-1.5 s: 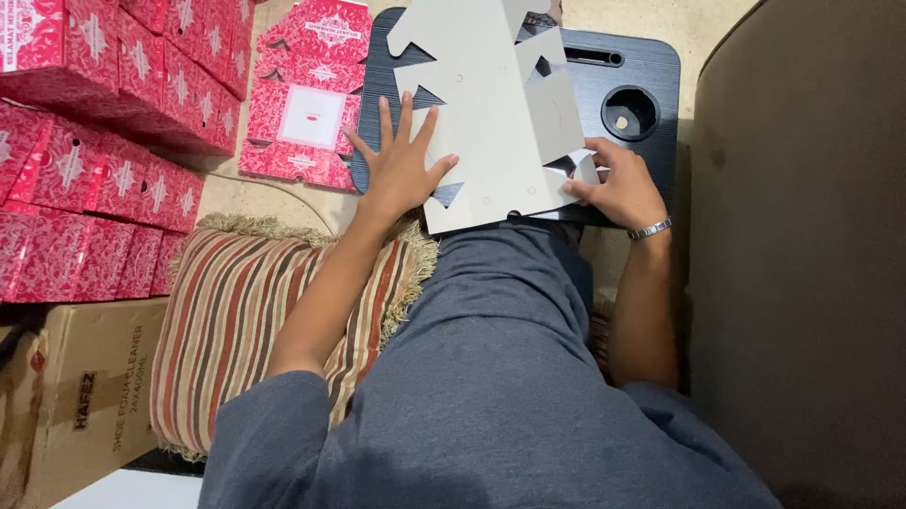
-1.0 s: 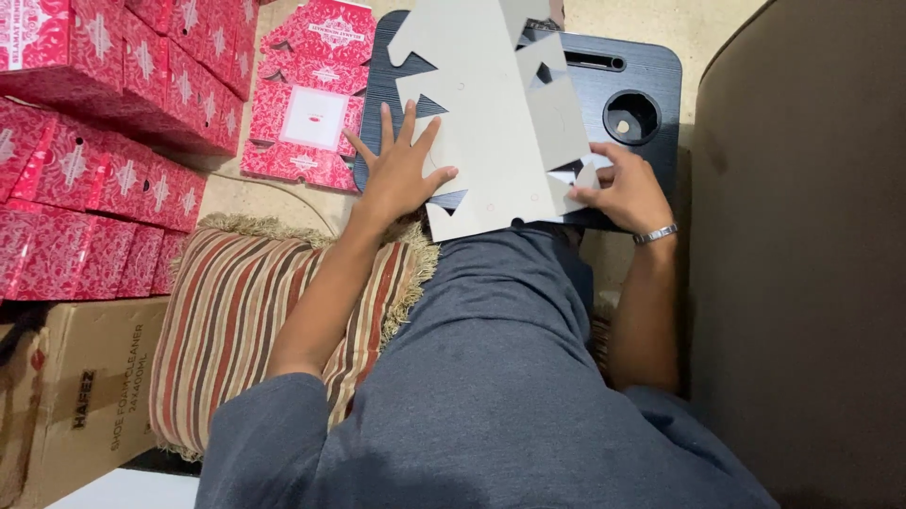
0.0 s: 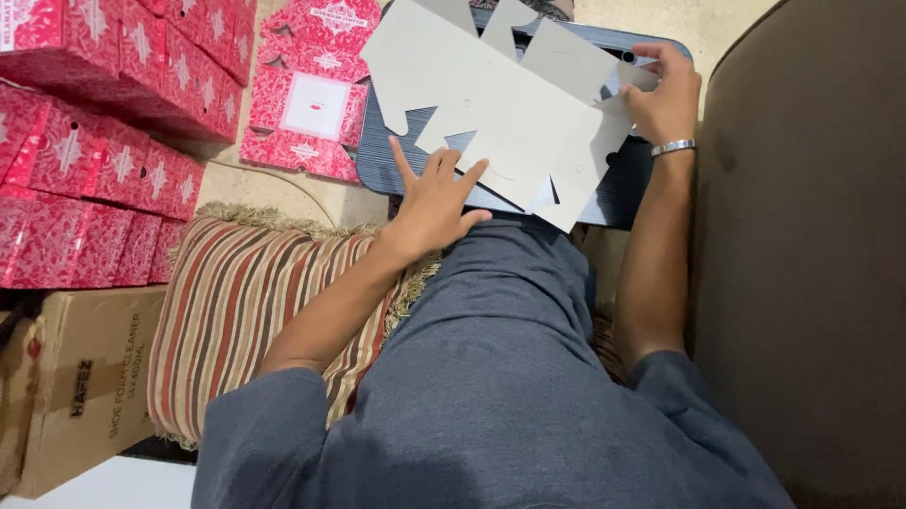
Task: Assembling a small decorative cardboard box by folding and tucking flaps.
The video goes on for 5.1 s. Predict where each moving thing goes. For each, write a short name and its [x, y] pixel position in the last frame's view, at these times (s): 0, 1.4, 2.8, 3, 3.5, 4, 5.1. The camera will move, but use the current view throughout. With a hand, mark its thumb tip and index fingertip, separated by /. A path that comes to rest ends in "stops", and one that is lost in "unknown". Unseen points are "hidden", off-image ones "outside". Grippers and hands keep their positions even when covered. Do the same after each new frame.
pink patterned cardboard box blank with plain grey inside: [503, 113] [487, 103] [512, 106] [524, 101] [514, 137] [523, 128] [475, 120]
left hand: [489, 215]/[483, 163] [455, 163]/[454, 127] [423, 148]/[459, 109] [461, 165]/[472, 137] [392, 191]/[420, 125] [404, 206]/[461, 188] [488, 113]/[458, 111]
right hand: [627, 87]/[632, 52] [573, 185]/[578, 182] [594, 180]/[604, 180] [626, 149]/[635, 139] [637, 63]/[625, 43] unknown

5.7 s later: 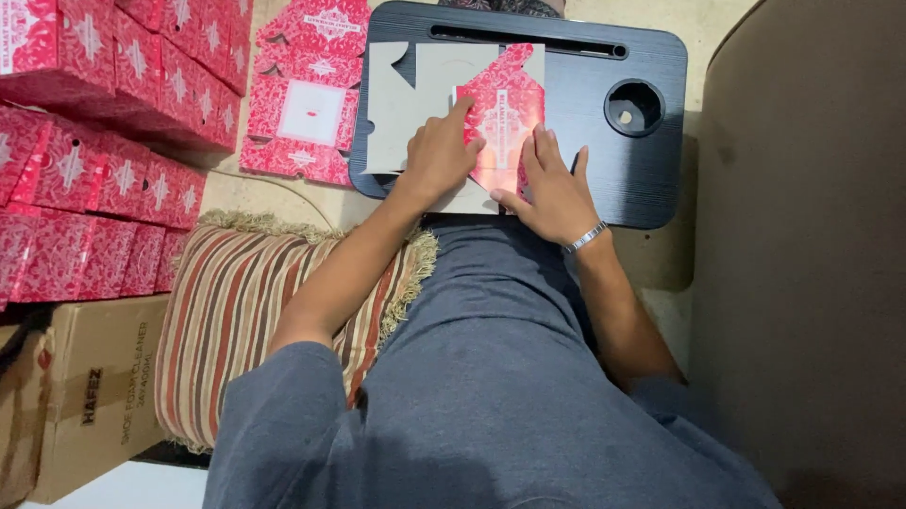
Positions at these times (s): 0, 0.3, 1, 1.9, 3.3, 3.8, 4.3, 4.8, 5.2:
pink patterned cardboard box blank with plain grey inside: [460, 127] [459, 125] [516, 108] [551, 144] [554, 136] [556, 136] [556, 137] [557, 137] [547, 136]
left hand: [479, 141]/[472, 101] [482, 145]/[477, 103] [477, 119]/[530, 96] [463, 134]/[471, 108] [474, 244]/[472, 199] [469, 249]/[463, 214] [479, 249]/[477, 187] [480, 248]/[475, 184] [474, 244]/[467, 189]
right hand: [493, 193]/[528, 140] [489, 196]/[526, 143] [466, 255]/[469, 203] [445, 229]/[465, 167] [464, 203]/[471, 170] [442, 191]/[461, 155] [440, 153]/[462, 118] [435, 122]/[461, 89] [555, 121]/[585, 120]

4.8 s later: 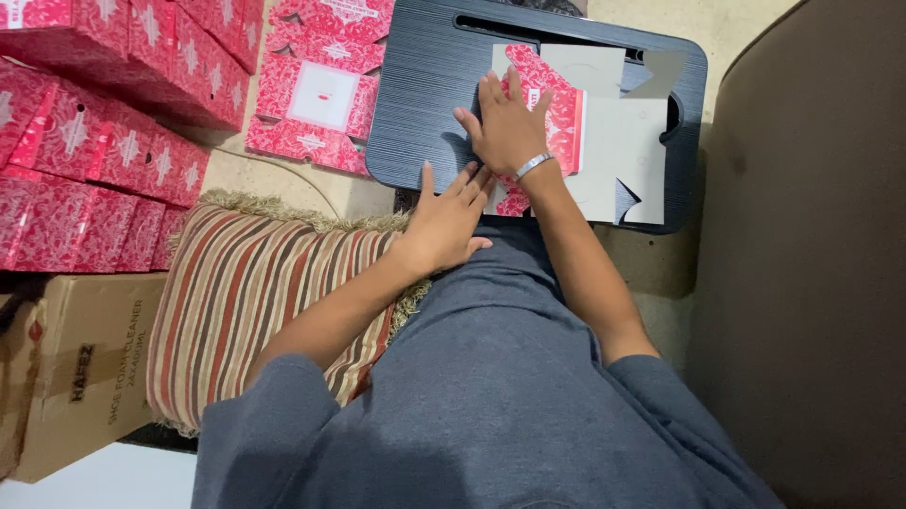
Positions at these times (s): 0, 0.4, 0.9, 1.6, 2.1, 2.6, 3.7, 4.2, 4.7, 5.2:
pink patterned cardboard box blank with plain grey inside: [578, 134] [568, 132] [527, 135] [544, 126] [558, 135] [554, 137] [553, 132] stops
left hand: [491, 241]/[491, 176] [488, 237]/[483, 181] [468, 158]/[430, 126] [520, 174]/[501, 100] [526, 190]/[519, 127] [522, 185]/[518, 131] [502, 240]/[494, 189] [476, 236]/[467, 228] [469, 221]/[460, 221] [485, 232]/[470, 208]
right hand: [456, 110]/[483, 79] [577, 118]/[604, 119] [517, 140]/[532, 142] [593, 120]/[597, 133] [616, 132]/[621, 147] [596, 152]/[629, 121] [518, 174]/[504, 135] [494, 201]/[479, 172] [493, 199]/[480, 158] [489, 181]/[479, 136]

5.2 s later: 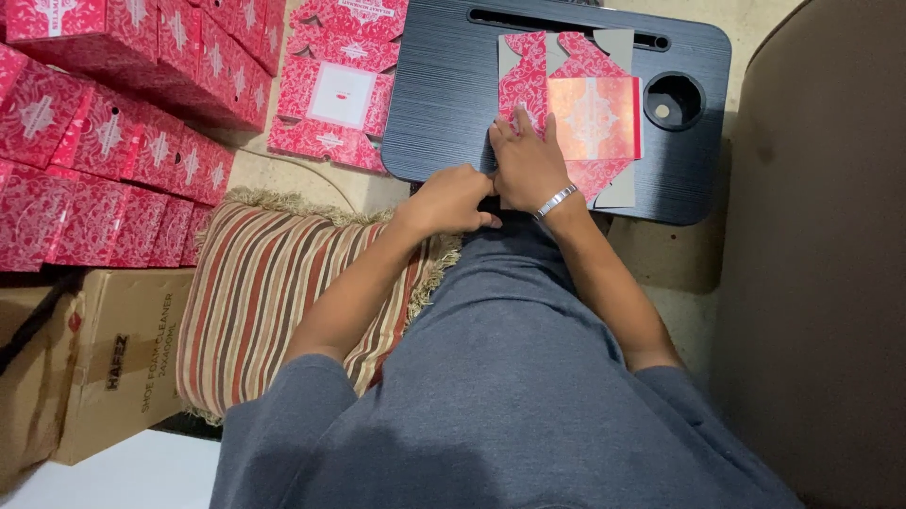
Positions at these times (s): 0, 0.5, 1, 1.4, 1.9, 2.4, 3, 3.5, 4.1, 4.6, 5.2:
pink patterned cardboard box blank with plain grey inside: [566, 120] [567, 123] [565, 125] [569, 121] [564, 122] [551, 120] [552, 114] [536, 113] [528, 99] [495, 115] [484, 115]
left hand: [497, 226]/[483, 202] [498, 225]/[493, 195] [504, 193]/[506, 179] [502, 175]/[511, 167] [513, 199]/[510, 129] [535, 181]/[523, 100] [514, 141]/[510, 76] [463, 104]/[457, 74] [496, 137]/[511, 130] [483, 214]/[487, 215] [534, 194]/[538, 166]
right hand: [503, 175]/[492, 132] [506, 148]/[494, 107] [497, 122]/[497, 79] [597, 143]/[643, 96] [591, 140]/[634, 102] [571, 135]/[597, 110] [584, 137]/[606, 103] [617, 119]/[646, 98] [654, 96]/[690, 68] [540, 168]/[561, 127] [522, 172]/[548, 136]

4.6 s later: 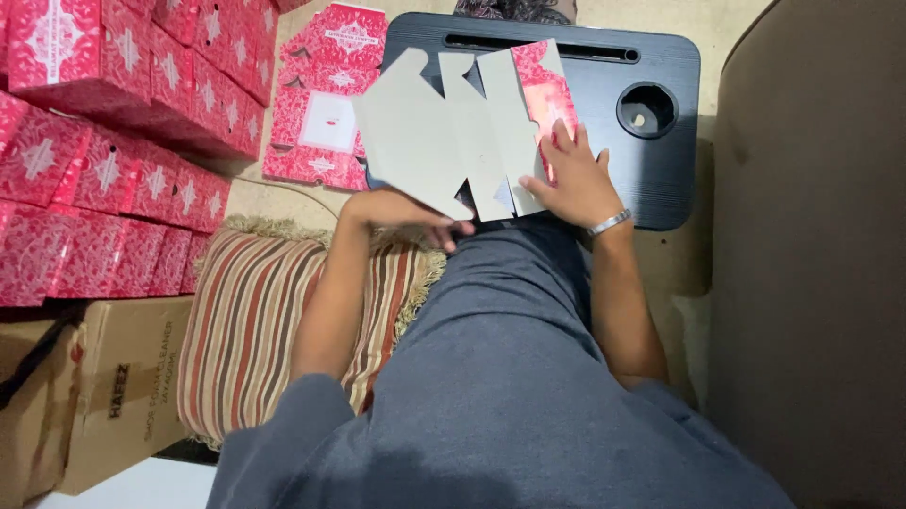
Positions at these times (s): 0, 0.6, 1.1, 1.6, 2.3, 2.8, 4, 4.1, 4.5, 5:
pink patterned cardboard box blank with plain grey inside: [474, 130] [463, 131] [454, 125] [444, 123] [444, 123] [445, 124] [443, 128] [444, 126] [437, 142] [446, 148]
left hand: [465, 226]/[471, 227] [514, 205]/[517, 177] [553, 170]/[546, 97] [540, 180]/[533, 102] [534, 183]/[532, 102] [526, 182]/[532, 103] [545, 177]/[518, 85] [548, 162]/[508, 73] [552, 144]/[506, 75] [559, 211]/[561, 143]
right hand: [520, 179]/[540, 138] [503, 184]/[528, 147] [531, 168]/[544, 126] [517, 209]/[536, 171] [515, 178]/[545, 146] [520, 159]/[545, 126] [530, 130]/[545, 89] [532, 129]/[547, 90] [558, 116]/[543, 97] [555, 115]/[562, 89]

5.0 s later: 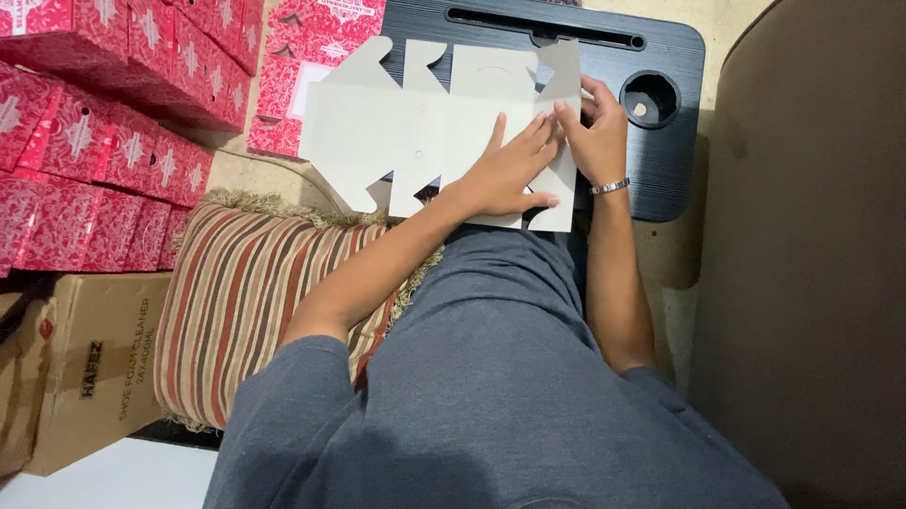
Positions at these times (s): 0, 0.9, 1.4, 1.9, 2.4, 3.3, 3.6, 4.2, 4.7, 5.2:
pink patterned cardboard box blank with plain grey inside: [446, 131] [442, 137] [438, 137] [441, 133] [440, 130] [529, 81] [523, 84] [496, 93] stops
left hand: [558, 201]/[563, 132] [547, 203]/[552, 150] [545, 185]/[532, 119] [521, 169]/[539, 100] [542, 171]/[535, 100] [507, 111]/[513, 62] [548, 117]/[540, 63] [538, 129]/[538, 84] [538, 130]/[544, 88] [542, 147]/[546, 104]
right hand: [560, 103]/[568, 76] [565, 114]/[562, 103] [539, 144]/[549, 122] [539, 131]/[540, 109] [545, 131]/[567, 88] [554, 169]/[565, 128] [539, 171]/[554, 131] [535, 181]/[541, 137] [524, 172]/[555, 117] [559, 137]/[590, 99]

